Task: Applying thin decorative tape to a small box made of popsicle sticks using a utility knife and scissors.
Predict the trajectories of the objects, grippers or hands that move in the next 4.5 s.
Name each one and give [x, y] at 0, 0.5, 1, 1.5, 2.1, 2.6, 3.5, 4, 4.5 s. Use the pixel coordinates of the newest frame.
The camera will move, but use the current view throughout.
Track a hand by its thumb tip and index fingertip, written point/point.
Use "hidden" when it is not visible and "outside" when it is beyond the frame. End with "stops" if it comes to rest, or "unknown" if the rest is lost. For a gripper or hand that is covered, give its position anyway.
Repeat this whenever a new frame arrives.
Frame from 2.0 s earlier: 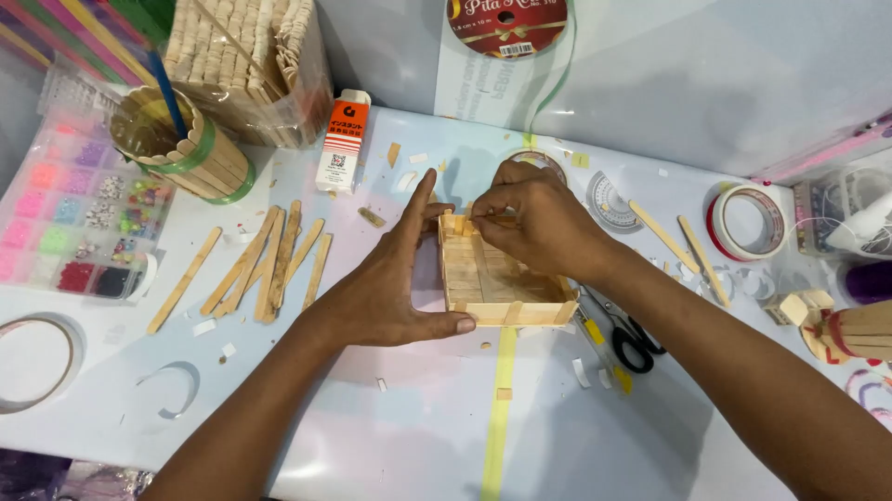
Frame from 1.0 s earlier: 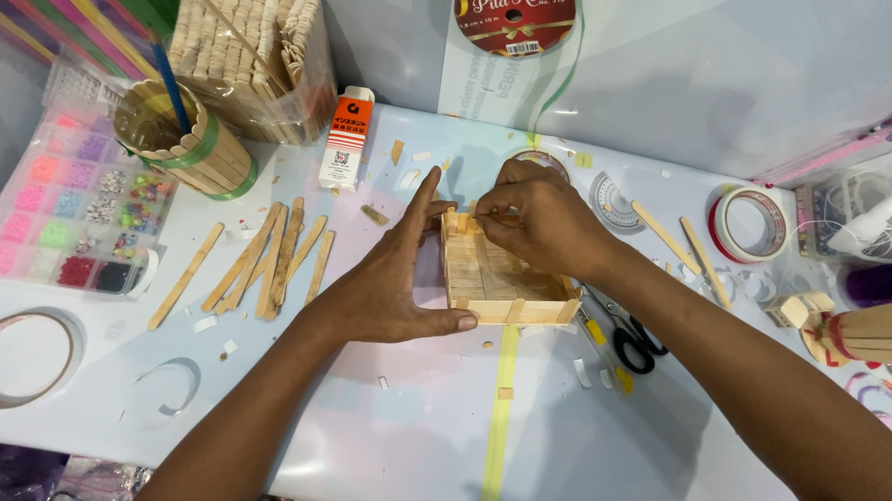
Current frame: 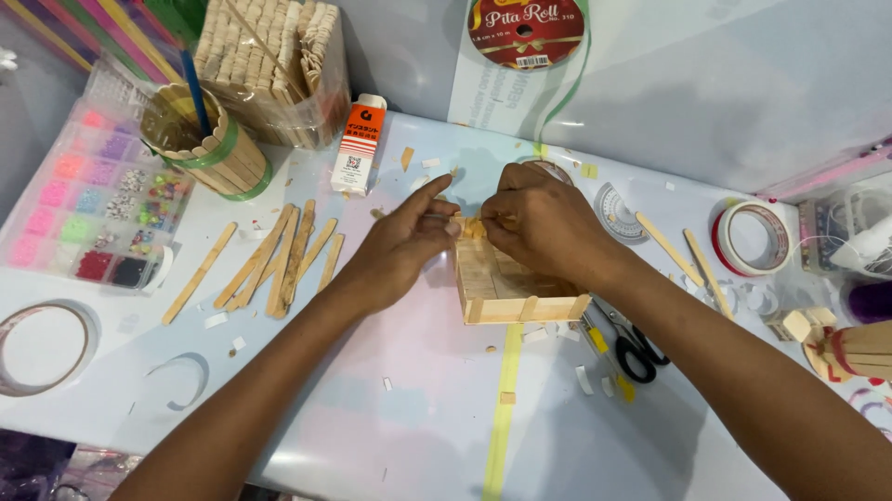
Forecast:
left hand: [456, 234]/[451, 179] [463, 231]/[487, 203] [464, 231]/[480, 205] stops

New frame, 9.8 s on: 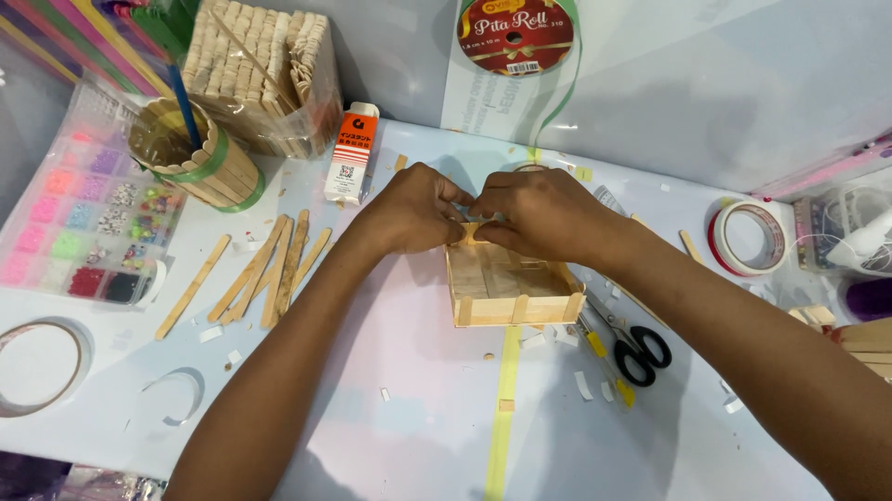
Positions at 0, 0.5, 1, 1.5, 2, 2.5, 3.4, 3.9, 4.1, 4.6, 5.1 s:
small popsicle stick box: [511, 274] [512, 277] [514, 284] [512, 291] [529, 306] [562, 286] [572, 220] [586, 211] [542, 229] [490, 243] [487, 239]
left hand: [456, 237]/[470, 209] [459, 236]/[466, 203] [464, 242]/[460, 166] [466, 248]/[473, 168] [516, 178]/[518, 190] [545, 233]/[573, 244] [591, 260]/[491, 125] [594, 276]/[572, 136] [558, 297]/[563, 271] [507, 303]/[506, 297] [506, 291]/[503, 286]
right hand: [483, 232]/[487, 218] [483, 234]/[482, 228] [480, 246]/[480, 235] [487, 244]/[487, 241] [514, 266]/[516, 263] [546, 279]/[556, 290] [588, 293]/[587, 273] [589, 285]/[613, 288] [565, 297]/[569, 295] [527, 299]/[529, 300] [524, 291]/[528, 294]

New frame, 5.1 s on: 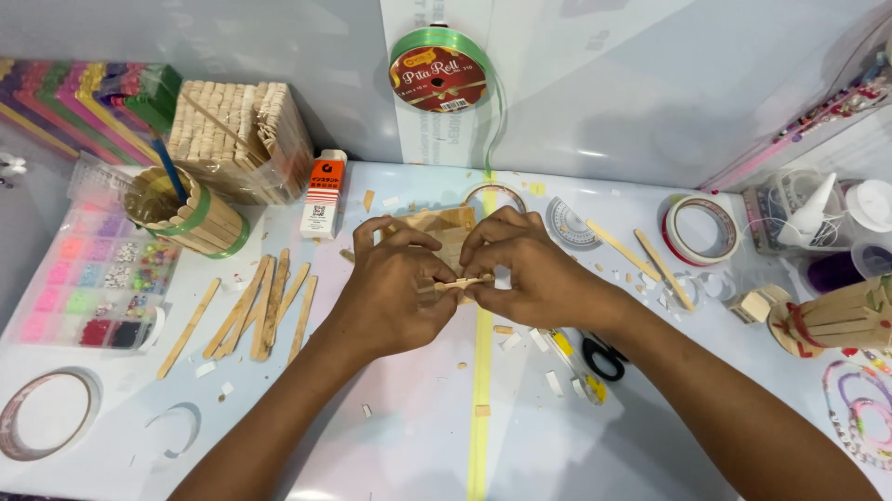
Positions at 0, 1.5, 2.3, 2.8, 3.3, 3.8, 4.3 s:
small popsicle stick box: [433, 250] [412, 252] [413, 261] [415, 261] [413, 259] stops
yellow utility knife: [569, 354] [543, 318] [566, 302] [570, 348] [537, 342] [497, 343] [488, 343]
left hand: [456, 295]/[455, 291] [429, 281]/[429, 277] [439, 306]/[442, 298] [443, 302]/[424, 322] [446, 306]/[441, 308] [423, 279]/[443, 271] [441, 296]/[440, 292]
right hand: [471, 292]/[474, 295] [544, 332]/[549, 319] [570, 314]/[556, 317] [576, 363]/[544, 331] [539, 358]/[518, 314] [498, 358]/[481, 317] [487, 351]/[472, 321]

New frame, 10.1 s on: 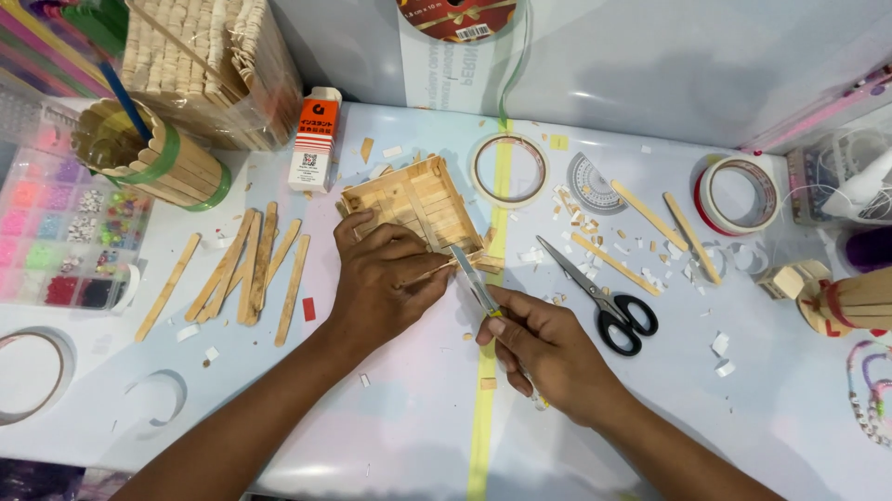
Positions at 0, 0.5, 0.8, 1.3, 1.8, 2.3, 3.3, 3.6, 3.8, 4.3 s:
small popsicle stick box: [413, 221] [412, 219] [412, 219] [407, 223] [409, 223] [392, 227] [425, 290] [475, 317] [502, 325] [536, 332]
yellow utility knife: [496, 315] [491, 309] [488, 307] [487, 311] [491, 315] [508, 304] [583, 296] [567, 291] [574, 276] [580, 273]
left hand: [453, 263]/[447, 271] [453, 263]/[447, 272] [453, 265]/[447, 271] [446, 267]/[444, 275] [447, 264]/[442, 276] [444, 258]/[428, 279] [460, 233]/[463, 229] [457, 236]/[454, 244] [479, 234]/[471, 240] [480, 218]/[493, 268]
right hand: [493, 321]/[469, 296] [489, 316]/[464, 301] [485, 312]/[461, 310] [484, 317]/[460, 307] [488, 321]/[466, 326] [508, 320]/[493, 281] [548, 296]/[544, 277] [533, 286]/[539, 283] [547, 282]/[548, 292] [539, 292]/[541, 297]

